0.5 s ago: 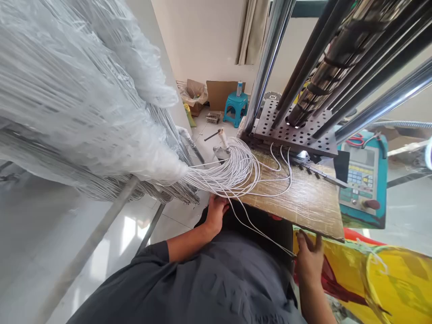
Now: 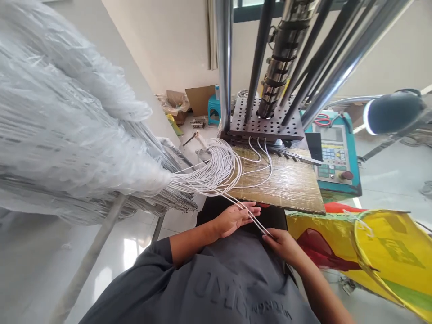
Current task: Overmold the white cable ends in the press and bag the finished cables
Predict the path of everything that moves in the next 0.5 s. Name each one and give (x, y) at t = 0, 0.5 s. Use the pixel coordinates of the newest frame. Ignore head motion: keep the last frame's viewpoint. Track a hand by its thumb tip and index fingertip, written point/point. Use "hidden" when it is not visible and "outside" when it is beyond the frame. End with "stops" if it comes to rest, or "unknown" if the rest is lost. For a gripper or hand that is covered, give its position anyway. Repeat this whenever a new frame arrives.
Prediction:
pair of white cables: (248, 213) (269, 228)
left hand: (250, 212)/(256, 206) (328, 248)/(332, 237)
right hand: (265, 236)/(261, 235) (320, 234)/(319, 227)

